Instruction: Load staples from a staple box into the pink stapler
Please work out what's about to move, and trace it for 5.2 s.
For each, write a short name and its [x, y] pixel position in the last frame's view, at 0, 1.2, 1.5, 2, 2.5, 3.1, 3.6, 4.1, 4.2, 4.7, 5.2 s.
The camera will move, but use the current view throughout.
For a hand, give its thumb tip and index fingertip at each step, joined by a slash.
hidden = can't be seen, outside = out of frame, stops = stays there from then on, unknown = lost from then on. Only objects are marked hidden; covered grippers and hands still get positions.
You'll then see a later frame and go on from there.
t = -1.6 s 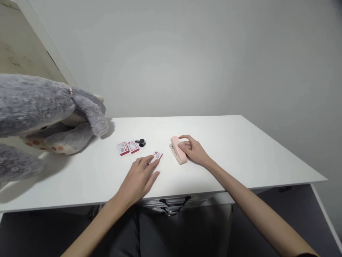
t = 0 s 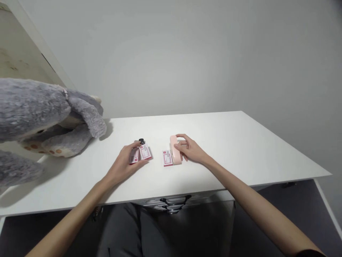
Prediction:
pink stapler: [175, 150] [176, 149] [175, 149] [175, 149] [175, 149] [175, 149] [176, 150] [176, 150] [176, 150] [176, 151] [186, 148]
red and white staple box: [168, 158] [168, 158] [168, 158] [168, 158] [168, 158] [168, 158] [168, 158] [168, 158] [168, 158] [168, 165] [180, 161]
red and white staple box: [145, 152] [170, 156] [168, 160] [168, 160] [168, 160] [168, 160] [168, 160] [168, 160] [168, 160] [169, 161] [180, 158]
red and white staple box: [135, 156] [169, 151] [168, 154] [168, 154] [168, 154] [168, 154] [168, 154] [168, 154] [168, 154] [168, 156] [180, 153]
keys with black heads: [142, 141] [142, 141] [142, 141] [143, 142] [161, 146] [166, 145] [166, 145] [166, 145] [166, 145] [166, 146] [174, 145]
left hand: [145, 160]/[140, 143] [182, 166]/[172, 131] [165, 145]/[160, 131] [144, 151]/[143, 142] [155, 153]/[162, 145] [157, 153]/[163, 141] [128, 147]/[125, 137] [121, 150]/[118, 137] [121, 150]/[118, 137] [121, 150]/[119, 139] [121, 150]/[121, 140]
right hand: [174, 145]/[174, 139] [174, 144]/[174, 138] [174, 144]/[174, 138] [174, 144]/[174, 139] [174, 144]/[174, 139] [174, 143]/[174, 139] [188, 135]/[187, 132] [129, 173]/[130, 159] [127, 171]/[132, 156] [135, 159]/[145, 146] [148, 154]/[160, 142]

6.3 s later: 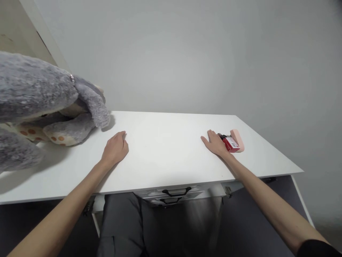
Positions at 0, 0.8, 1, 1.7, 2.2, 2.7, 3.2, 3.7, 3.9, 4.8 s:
left hand: [125, 141]/[125, 132] [126, 140]/[126, 132] [127, 140]/[127, 133] [139, 136]/[135, 129] stops
right hand: [202, 137]/[206, 133] [208, 137]/[211, 133] [205, 138]/[208, 132] [181, 133]/[185, 126] stops

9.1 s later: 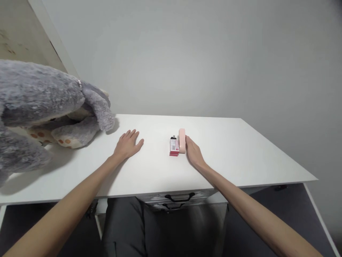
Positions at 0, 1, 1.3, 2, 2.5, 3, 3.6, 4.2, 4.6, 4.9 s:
pink stapler: [182, 141] [182, 140] [181, 140] [181, 141] [181, 141] [181, 140] [180, 139] [174, 139] stops
red and white staple box: [174, 153] [174, 152] [170, 151] [129, 141] [130, 143] [127, 141] stops
red and white staple box: [174, 151] [174, 148] [171, 147] [134, 137] stops
red and white staple box: [174, 146] [174, 143] [170, 143] [142, 135] stops
keys with black heads: [173, 138] [173, 139] [173, 139] [173, 139] [173, 139] [173, 139] [148, 133] stops
left hand: [142, 140]/[139, 133] [174, 156]/[170, 137] [171, 155]/[165, 136] [136, 144]/[128, 134] [138, 146]/[131, 134] [173, 149]/[177, 140] [150, 136]/[150, 134] [170, 144]/[168, 144] [170, 143]/[166, 147] [170, 144]/[165, 148]
right hand: [187, 137]/[179, 137] [184, 129]/[178, 131] [184, 129]/[178, 131] [184, 129]/[178, 132] [184, 129]/[178, 133] [184, 128]/[178, 131] [175, 142]/[176, 129] [173, 141]/[171, 138] stops

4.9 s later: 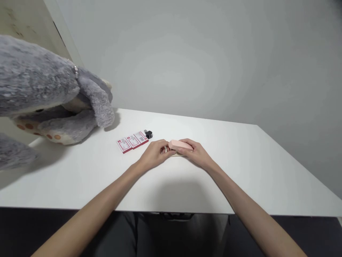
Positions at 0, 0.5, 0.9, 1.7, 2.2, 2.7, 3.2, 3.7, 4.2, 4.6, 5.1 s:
left hand: [176, 151]/[169, 155] [176, 153]/[171, 155] [180, 159]/[177, 151] [174, 154]/[177, 153] [173, 155]/[178, 153] [172, 155]/[177, 154] [155, 136]/[153, 135] [160, 141]/[163, 140] [161, 145]/[165, 143] [168, 144]/[168, 146] [166, 144]/[166, 145]
right hand: [178, 149]/[176, 145] [179, 148]/[176, 144] [183, 143]/[177, 140] [183, 144]/[175, 140] [183, 143]/[174, 141] [183, 144]/[175, 142] [183, 143]/[176, 140] [184, 142]/[178, 139] [185, 142]/[178, 138] [185, 142]/[179, 139] [185, 138]/[183, 132]

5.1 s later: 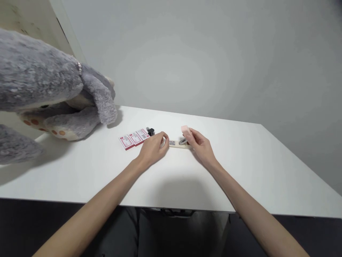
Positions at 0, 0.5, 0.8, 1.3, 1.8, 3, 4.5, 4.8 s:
pink stapler: [184, 138] [166, 132] [147, 122] stops
red and white staple box: [143, 135] [143, 135] [143, 135] [143, 135] [143, 135] hidden [162, 131] [165, 130]
left hand: [167, 141]/[167, 143] [171, 146]/[169, 149] [164, 128]/[162, 137] [153, 123]/[164, 132] [156, 123]/[166, 131] [153, 140]/[146, 121] [165, 138]/[162, 122] [170, 141]/[162, 123]
right hand: [186, 136]/[185, 130] [174, 134]/[171, 124] [169, 131]/[166, 122] [159, 145]/[157, 140] [165, 136]/[161, 138] [186, 124]/[182, 129] [170, 131]/[163, 134] [172, 129]/[168, 134]

